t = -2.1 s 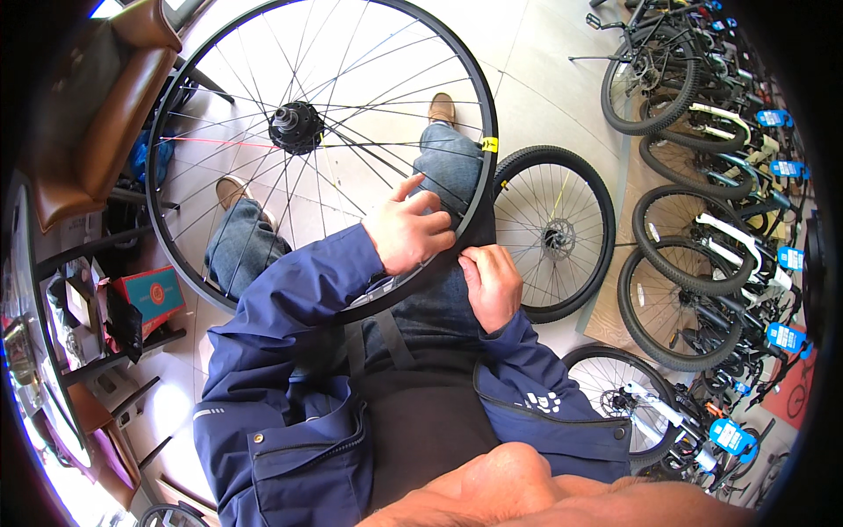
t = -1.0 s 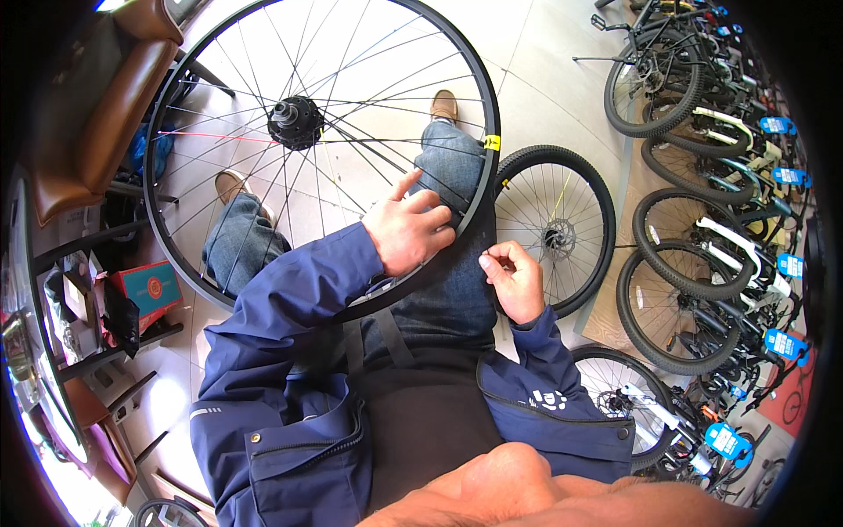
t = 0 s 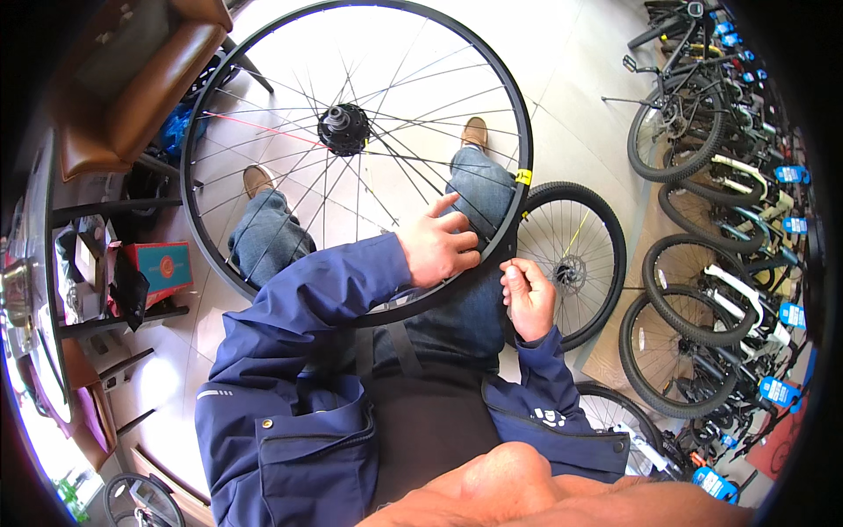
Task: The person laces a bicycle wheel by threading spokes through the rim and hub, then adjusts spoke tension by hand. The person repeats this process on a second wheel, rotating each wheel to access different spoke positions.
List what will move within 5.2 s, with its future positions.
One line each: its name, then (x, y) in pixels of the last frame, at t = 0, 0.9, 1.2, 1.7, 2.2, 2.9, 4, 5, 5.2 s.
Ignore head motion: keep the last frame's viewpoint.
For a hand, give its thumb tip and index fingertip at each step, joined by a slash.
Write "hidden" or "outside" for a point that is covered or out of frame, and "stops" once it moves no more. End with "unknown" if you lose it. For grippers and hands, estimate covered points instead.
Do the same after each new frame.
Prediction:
black tireless bicycle wheel with colored spokes: (349, 140) (351, 139) (353, 139) (355, 139) (356, 138) (358, 142) (366, 142) stops
thin spoke nipple tool: (510, 256) (517, 191) hidden hidden hidden (537, 99) hidden (426, 144) (425, 142)
left hand: (459, 267)/(469, 260) (463, 264)/(471, 258) (465, 264)/(470, 257) (466, 264)/(472, 257) (466, 265)/(471, 259) (347, 178)/(313, 155) (338, 139)/(315, 159) stops
right hand: (509, 267)/(503, 266) (511, 192)/(510, 192) (513, 181)/(513, 179) (503, 182)/(505, 180) (508, 183)/(509, 181) (512, 95)/(505, 110) (488, 202)/(503, 192) (410, 166)/(413, 167) (411, 167)/(414, 163)

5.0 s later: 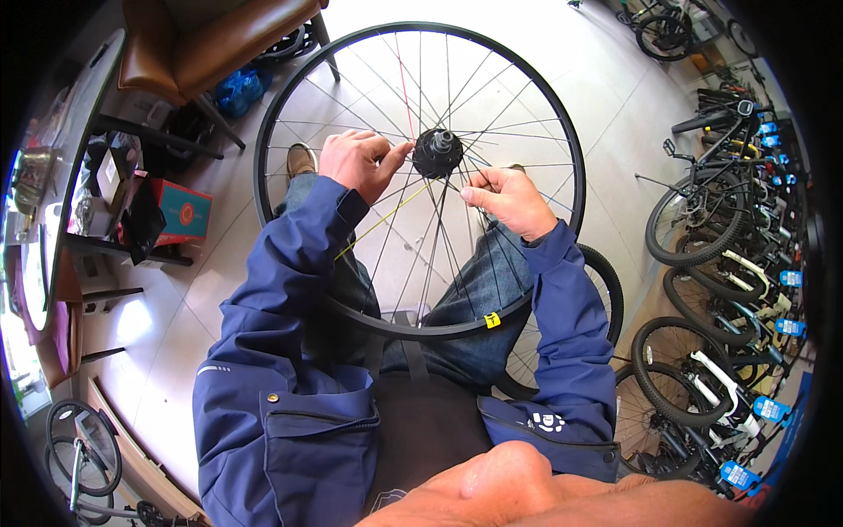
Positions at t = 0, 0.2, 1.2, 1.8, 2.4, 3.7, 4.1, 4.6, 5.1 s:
thin spoke nipple tool: (483, 178) (484, 176) (452, 209) (449, 215) (445, 244) (511, 237) (494, 244) (501, 249) hidden
right hand: (464, 193)/(466, 195) (465, 194)/(467, 191) (436, 215)/(441, 219) (437, 223)/(443, 218) (435, 253)/(434, 253) (483, 250)/(482, 251) (474, 256)/(478, 255) (488, 260)/(490, 256) (486, 274)/(494, 268)

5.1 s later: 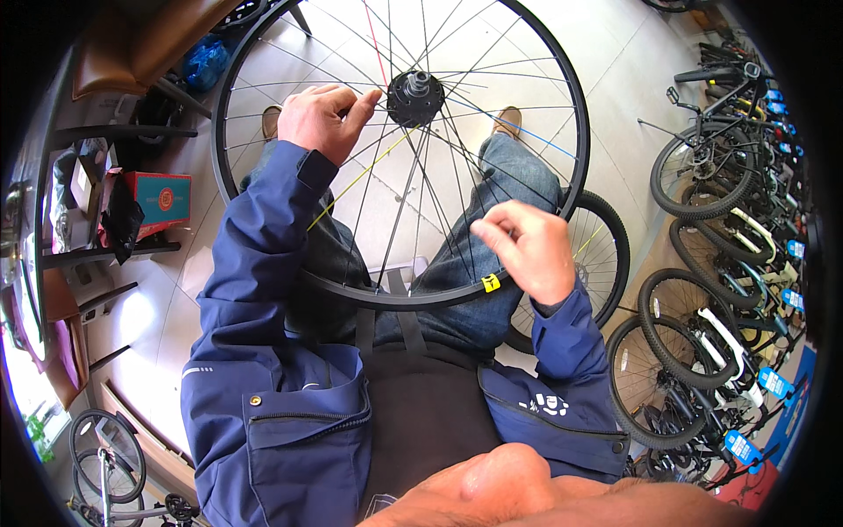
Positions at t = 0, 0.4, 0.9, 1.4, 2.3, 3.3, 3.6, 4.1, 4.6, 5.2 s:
right hand: (483, 229)/(492, 222) (492, 247)/(497, 247) (468, 260)/(471, 256) (446, 266)/(451, 262) (439, 266)/(446, 261) (438, 269)/(443, 262) (437, 270)/(444, 264) (446, 275)/(449, 267) (446, 274)/(450, 261) (446, 262)/(449, 249)

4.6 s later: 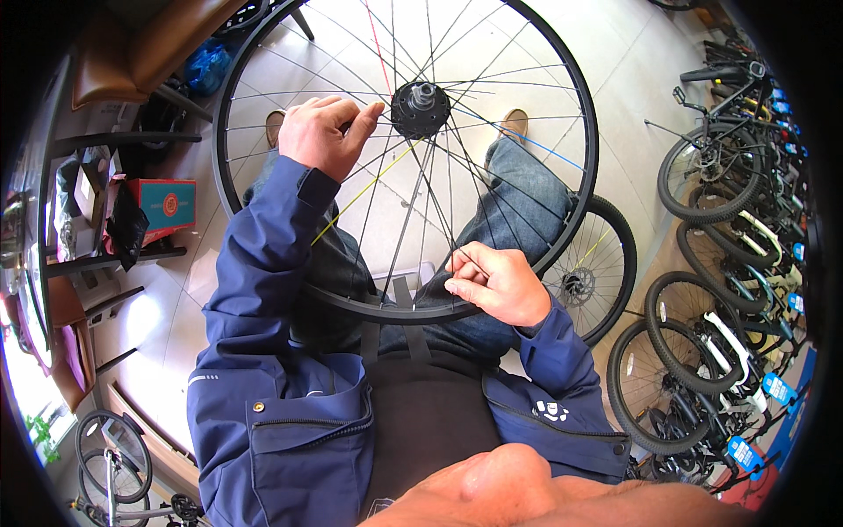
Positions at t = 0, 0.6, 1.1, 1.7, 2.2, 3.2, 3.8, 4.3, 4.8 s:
black tireless bicycle wheel with colored spokes: (418, 121) (416, 121) (415, 121) (416, 120) (415, 120) (403, 119) (379, 118) (394, 120) (387, 118)
thin spoke nipple tool: (468, 260) (467, 254) (537, 269) (598, 283) hidden hidden hidden hidden hidden
left hand: (383, 110)/(357, 127) (379, 111)/(352, 130) (381, 111)/(354, 128) (380, 108)/(345, 129) (380, 106)/(342, 128) (349, 105)/(330, 125) (326, 96)/(304, 126) (343, 102)/(322, 125) (336, 98)/(318, 124)
right hand: (453, 285)/(456, 271) (452, 273)/(456, 260) (525, 231)/(506, 235) (586, 256)/(578, 258) (494, 260)/(488, 266) (488, 281)/(493, 282) (513, 279)/(522, 297) (513, 303)/(528, 301) (536, 299)/(553, 307)

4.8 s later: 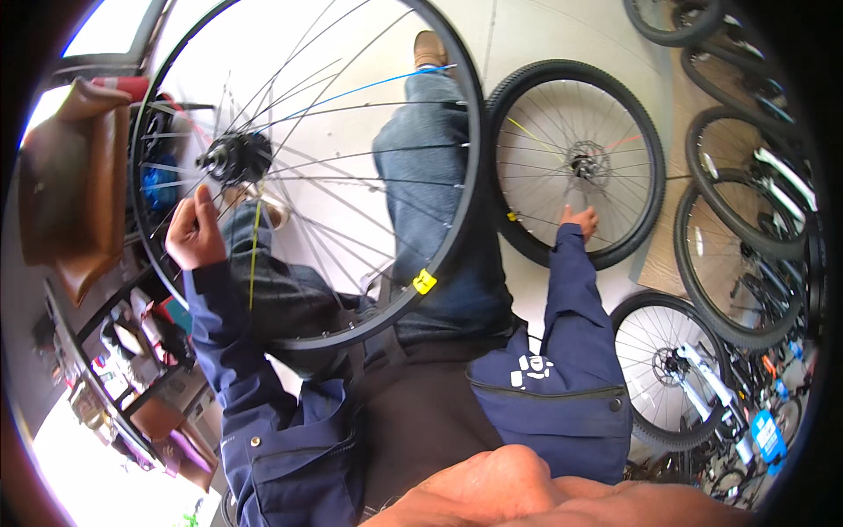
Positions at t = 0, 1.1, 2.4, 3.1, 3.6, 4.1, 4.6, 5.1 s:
bicycle wheel with knobby tire and disc rotor: (584, 163) (564, 157) (559, 154) stops
right hand: (567, 206)/(590, 206) (553, 197)/(557, 192) (520, 229)/(533, 226) (527, 230)/(528, 228) (523, 230)/(534, 229) (527, 230)/(535, 230) unknown

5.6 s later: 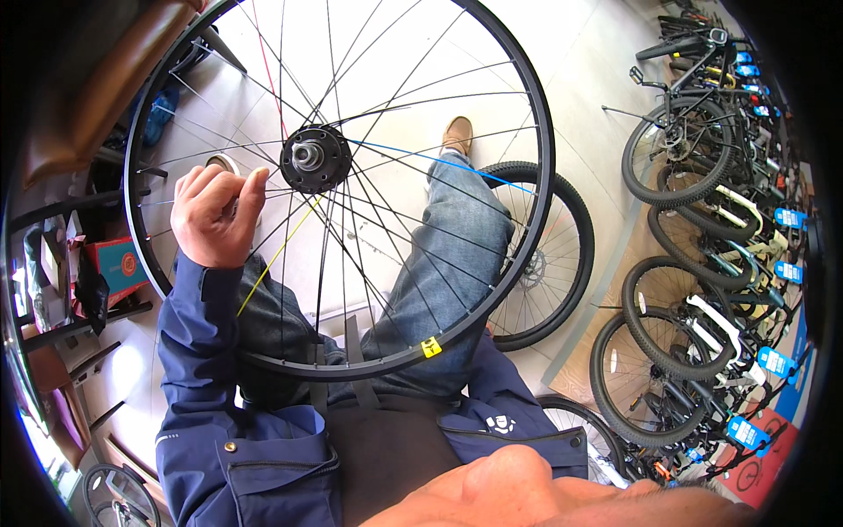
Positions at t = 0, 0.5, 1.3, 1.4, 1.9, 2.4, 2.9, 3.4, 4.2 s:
left hand: (260, 173)/(245, 194) (269, 174)/(248, 196) (268, 169)/(247, 189) (268, 170)/(247, 188) (267, 172)/(245, 191) (270, 172)/(247, 191) (270, 168)/(244, 186) (274, 166)/(251, 185) (285, 163)/(261, 176)

